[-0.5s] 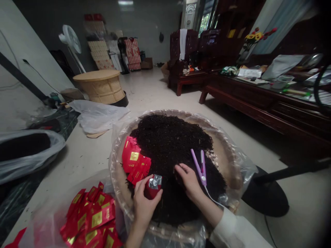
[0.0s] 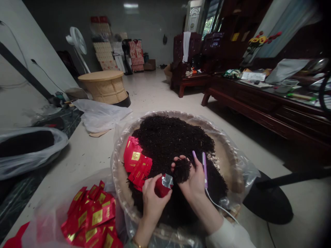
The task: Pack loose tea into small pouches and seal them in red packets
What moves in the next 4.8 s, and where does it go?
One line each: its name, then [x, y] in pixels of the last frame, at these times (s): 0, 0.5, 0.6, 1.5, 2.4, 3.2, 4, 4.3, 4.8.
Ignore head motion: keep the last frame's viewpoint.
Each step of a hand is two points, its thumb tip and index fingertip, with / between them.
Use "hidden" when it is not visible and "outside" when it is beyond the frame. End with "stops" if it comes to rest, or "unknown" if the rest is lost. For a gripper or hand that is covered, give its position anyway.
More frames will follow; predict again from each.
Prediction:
red tea packet with gold label: [163, 185] [162, 185] [161, 186] [158, 192] [165, 197] [166, 193] [151, 191] stops
handful of dark tea leaves: [182, 170] [167, 177] [165, 179] hidden hidden hidden hidden hidden hidden
left hand: [166, 188]/[161, 175] [165, 187]/[159, 174] [165, 187]/[158, 174] [162, 189]/[155, 178] [169, 207]/[166, 192] [165, 205]/[164, 181] [154, 191]/[146, 178] stops
right hand: [192, 156]/[181, 158] [183, 162]/[160, 163] [185, 164]/[159, 162] [170, 199]/[167, 181] [177, 171]/[176, 169] [164, 195]/[171, 205] [167, 213]/[164, 214] [177, 193]/[171, 194] [160, 190]/[159, 179]

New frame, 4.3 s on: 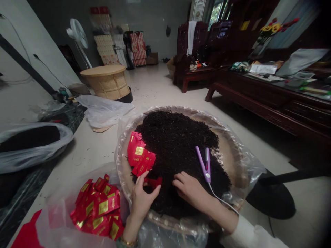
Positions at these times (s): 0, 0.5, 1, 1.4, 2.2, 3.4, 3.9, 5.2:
red tea packet with gold label: [153, 183] [155, 182] [161, 184] [165, 180] [164, 182] [170, 196] [174, 194] [167, 184]
handful of dark tea leaves: hidden hidden [186, 167] [175, 167] hidden hidden hidden hidden
left hand: [156, 184]/[149, 171] [157, 183]/[150, 171] [162, 184]/[158, 170] [166, 183]/[162, 168] [169, 192]/[162, 175] [171, 182]/[171, 183] [171, 178]/[167, 183] [170, 184]/[173, 180]
right hand: [180, 186]/[174, 187] [163, 183]/[162, 173] [183, 153]/[183, 161] [192, 148]/[177, 155] [168, 183]/[169, 187] [171, 189]/[184, 190] [173, 176]/[178, 176] [173, 183]/[169, 184]

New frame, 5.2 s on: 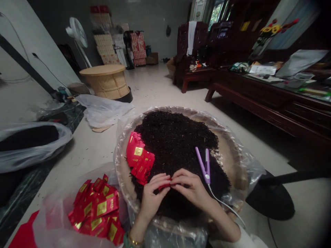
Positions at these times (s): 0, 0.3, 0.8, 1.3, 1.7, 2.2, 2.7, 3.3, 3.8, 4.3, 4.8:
red tea packet with gold label: [165, 186] [172, 202] [170, 198] [169, 199] [171, 206] [171, 207] [170, 203] [170, 203] [170, 202] [171, 200] [169, 205]
purple heat sealer: [204, 166] [204, 166] [202, 157] [191, 166] [175, 186] [175, 185] [176, 181] [175, 182] [176, 180] [196, 171] [196, 171]
left hand: [169, 186]/[172, 182] [173, 187]/[174, 186] [176, 190]/[176, 184] [178, 194]/[176, 187] [180, 200]/[177, 191] [171, 182]/[171, 182] [179, 193]/[174, 186] [179, 196]/[175, 190] [178, 190]/[174, 183] [176, 188]/[174, 182] [167, 182]/[171, 193]
right hand: [171, 185]/[168, 186] [169, 182]/[172, 188] [197, 162]/[202, 151] [190, 172]/[186, 161] [174, 191]/[173, 192] [176, 190]/[174, 191] [174, 185]/[173, 186] [173, 186]/[173, 186] [172, 184]/[173, 187] [176, 177]/[175, 174] [171, 188]/[172, 200]

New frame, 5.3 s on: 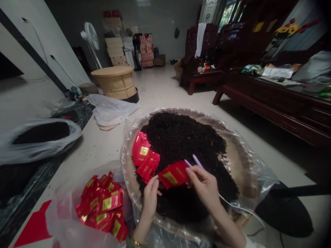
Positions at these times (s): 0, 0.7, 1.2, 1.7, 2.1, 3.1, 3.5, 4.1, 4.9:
red tea packet with gold label: [143, 152] [143, 152] [153, 164] [164, 184] [167, 192] [174, 189] [174, 194] [177, 190] [146, 178]
purple heat sealer: [195, 164] [194, 166] [211, 169] stops
left hand: [157, 178]/[163, 178] [148, 171]/[146, 163] [150, 169]/[152, 171] [168, 184]/[168, 184] [169, 190]/[168, 188] [155, 187]/[163, 180] [156, 185]/[164, 183] [173, 198]/[178, 184] [149, 180]/[145, 168]
right hand: [182, 172]/[177, 178] [194, 172]/[191, 164] [183, 175]/[180, 167] [173, 183]/[171, 171] [176, 185]/[176, 188] [178, 190]/[168, 195] [180, 196]/[165, 190] [174, 191]/[163, 196] [162, 193]/[162, 163]

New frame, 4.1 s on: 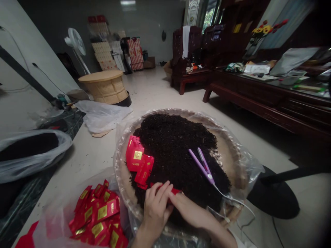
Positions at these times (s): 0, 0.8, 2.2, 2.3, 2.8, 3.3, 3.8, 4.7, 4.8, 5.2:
red tea packet with gold label: [172, 192] [141, 183] [145, 180] [147, 181] [160, 182] [164, 180] [163, 182] [150, 187] [152, 186] [152, 182]
handful of dark tea leaves: hidden hidden hidden [174, 178] [189, 169] [175, 169] hidden hidden hidden hidden
left hand: [169, 200]/[173, 185] [143, 184]/[139, 173] [147, 181]/[143, 170] [150, 182]/[146, 170] [162, 183]/[159, 170] [163, 183]/[162, 169] [164, 182]/[160, 169] [152, 183]/[145, 172] [153, 184]/[147, 171] [154, 183]/[149, 171]
right hand: [168, 193]/[159, 199] [159, 196]/[157, 166] [162, 184]/[161, 183] [167, 177]/[167, 176] [193, 158]/[188, 158] [185, 153]/[171, 156] [181, 166]/[161, 161] [163, 187]/[161, 166] [161, 187]/[156, 167] [155, 183]/[153, 185]

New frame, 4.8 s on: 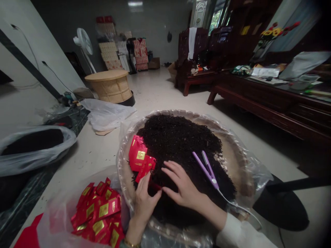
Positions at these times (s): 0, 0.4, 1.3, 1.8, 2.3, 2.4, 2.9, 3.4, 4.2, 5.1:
red tea packet with gold label: [155, 187] [155, 183] [154, 185] [153, 186] [156, 188] [156, 188] [161, 186] [161, 186] [161, 195] [167, 189]
left hand: [155, 185]/[150, 172] [156, 184]/[152, 171] [155, 182]/[150, 168] [154, 182]/[148, 168] [157, 185]/[151, 170] [157, 186]/[151, 172] [161, 184]/[158, 178] [160, 183]/[157, 175] [157, 195]/[162, 186] [171, 204]/[169, 188]
right hand: [163, 188]/[159, 168] [158, 184]/[156, 186] [171, 129]/[173, 123] [147, 151]/[143, 142] [153, 158]/[149, 153] [154, 157]/[152, 157] [168, 175]/[161, 173] [163, 180]/[155, 179] [166, 195]/[168, 198] [170, 191]/[168, 192]

